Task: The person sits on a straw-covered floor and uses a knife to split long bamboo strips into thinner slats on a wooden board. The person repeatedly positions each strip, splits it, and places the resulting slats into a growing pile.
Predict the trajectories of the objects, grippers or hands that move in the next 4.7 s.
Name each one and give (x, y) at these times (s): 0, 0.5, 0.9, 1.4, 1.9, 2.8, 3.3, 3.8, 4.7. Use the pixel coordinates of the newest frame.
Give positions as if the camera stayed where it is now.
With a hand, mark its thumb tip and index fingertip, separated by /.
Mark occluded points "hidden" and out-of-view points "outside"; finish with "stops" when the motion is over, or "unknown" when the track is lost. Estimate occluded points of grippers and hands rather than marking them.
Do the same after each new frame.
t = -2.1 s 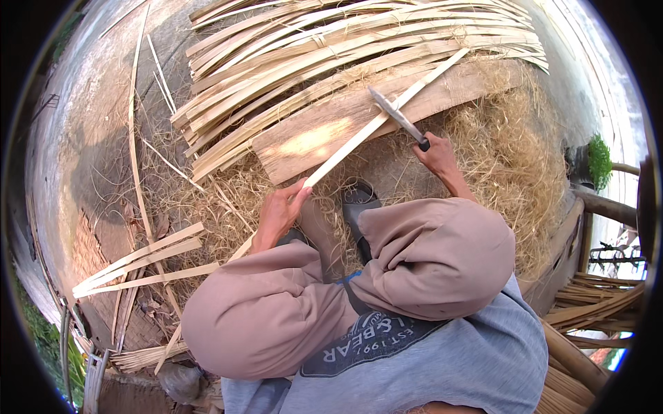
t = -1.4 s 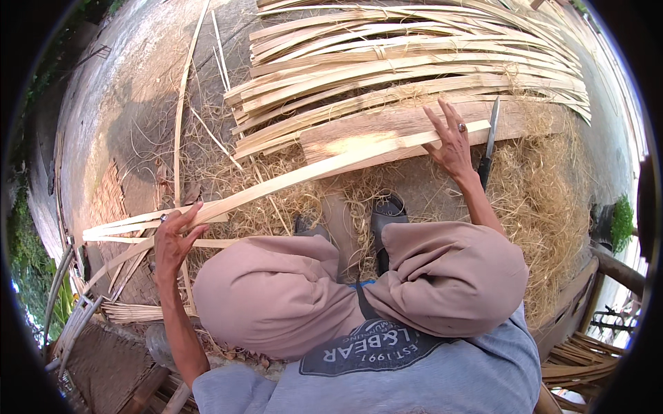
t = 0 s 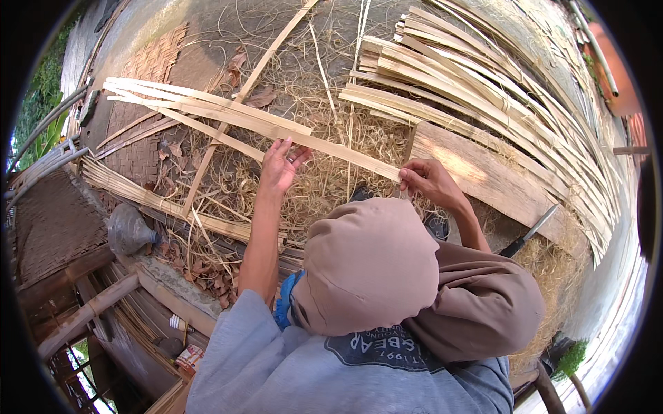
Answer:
knife with black handle: (529, 234) (529, 234) (529, 234) hidden hidden (528, 229) (528, 228) (509, 342) (494, 202)
long pale bamboo strip: (269, 129) (279, 126) (268, 130) (218, 118) stops
long pale bamboo strip: hidden hidden hidden hidden hidden hidden (508, 130) (554, 53) (492, 190)
left hand: (289, 139)/(292, 133) (334, 152)/(334, 144) (337, 155)/(337, 148) (291, 144)/(293, 138) (251, 138)/(253, 152) (400, 110)/(395, 103) (415, 89)/(392, 86) (455, 23)/(455, 9) (406, 186)/(384, 191)
right hand: (402, 170)/(401, 180) (393, 170)/(391, 172) (402, 158)/(404, 164) (432, 157)/(428, 169) (471, 167)/(462, 179) (506, 240)/(509, 246) (508, 237)/(509, 244) (513, 336)/(505, 333) (489, 214)/(481, 229)

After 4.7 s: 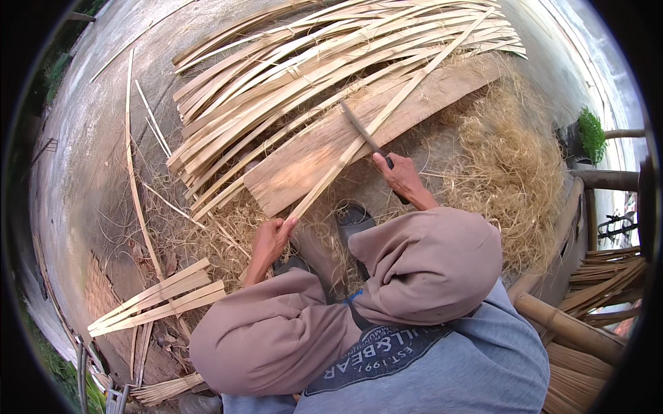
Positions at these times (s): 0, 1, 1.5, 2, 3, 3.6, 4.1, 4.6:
knife with black handle: (373, 146) (374, 166) (348, 195) (394, 131) (424, 116) (347, 182) (365, 167) (412, 129)
long pale bamboo strip: (363, 138) (349, 156) (349, 155) (344, 154) (349, 156) (343, 161) stops
left hand: (297, 219)/(290, 237) (256, 267)/(253, 281) (279, 237)/(270, 249) (264, 259)/(258, 270) (265, 247)/(266, 244) (252, 261)/(255, 266) (249, 267)/(251, 278) (241, 274)/(241, 289)
right hand: (382, 156)/(395, 169) (401, 160)/(416, 165) (370, 197)/(389, 199) (398, 156)/(415, 165) (416, 142)/(428, 156) (371, 185)/(389, 188) (387, 173)/(406, 180) (408, 152)/(419, 165)

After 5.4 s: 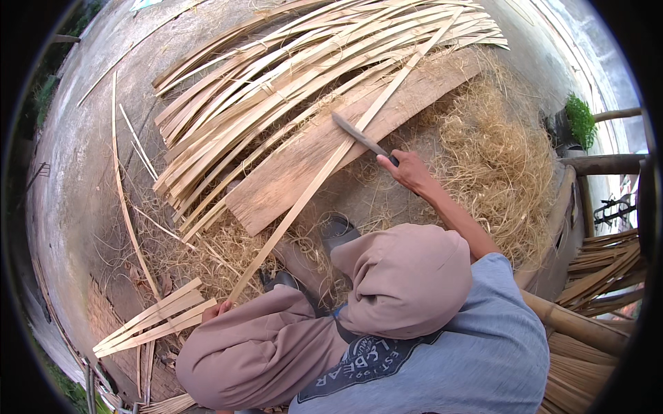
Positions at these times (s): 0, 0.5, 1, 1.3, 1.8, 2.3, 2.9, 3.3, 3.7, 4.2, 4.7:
knife with black handle: (369, 144) (419, 113) (366, 148) (428, 102) (347, 165) (436, 112) (371, 164) (361, 169) (396, 130) (355, 167) (391, 130)
long pale bamboo strip: (324, 173) (322, 174) (317, 180) (324, 178) (324, 169) (328, 167) (319, 173) (315, 178) (309, 185) (329, 171) (330, 169)
left hand: (230, 296)/(234, 309) (225, 300)/(229, 313) (220, 308)/(226, 319) (217, 311)/(224, 322) (246, 269)/(241, 286) (245, 272)/(240, 287) (239, 272)/(233, 288) (273, 224)/(271, 226) (239, 268)/(238, 275) (287, 229)/(286, 248) (291, 228)/(285, 226)
right hand: (385, 152)/(402, 164) (404, 132)/(417, 147) (391, 148)/(405, 151) (428, 110)/(435, 130) (364, 186)/(378, 191) (423, 119)/(428, 138) (374, 180)/(381, 196) (362, 198)/(364, 198) (402, 157)/(413, 154) (362, 194)/(379, 197) (397, 142)/(408, 164)

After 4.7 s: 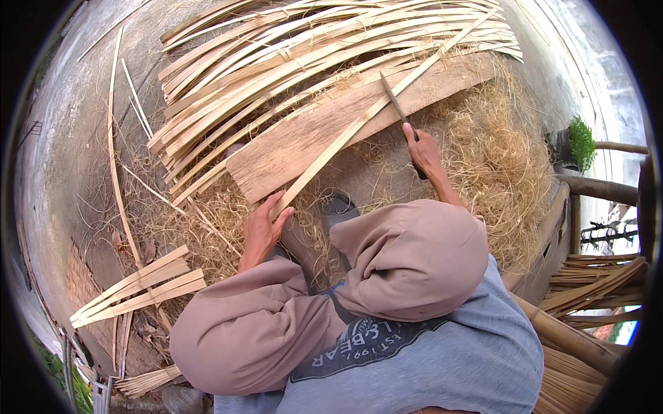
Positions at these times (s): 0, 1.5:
knife with black handle: (401, 115) (451, 95)
left hand: (290, 200)/(283, 198) (272, 207)/(271, 222)
right hand: (406, 127)/(413, 150) (441, 102)/(441, 127)

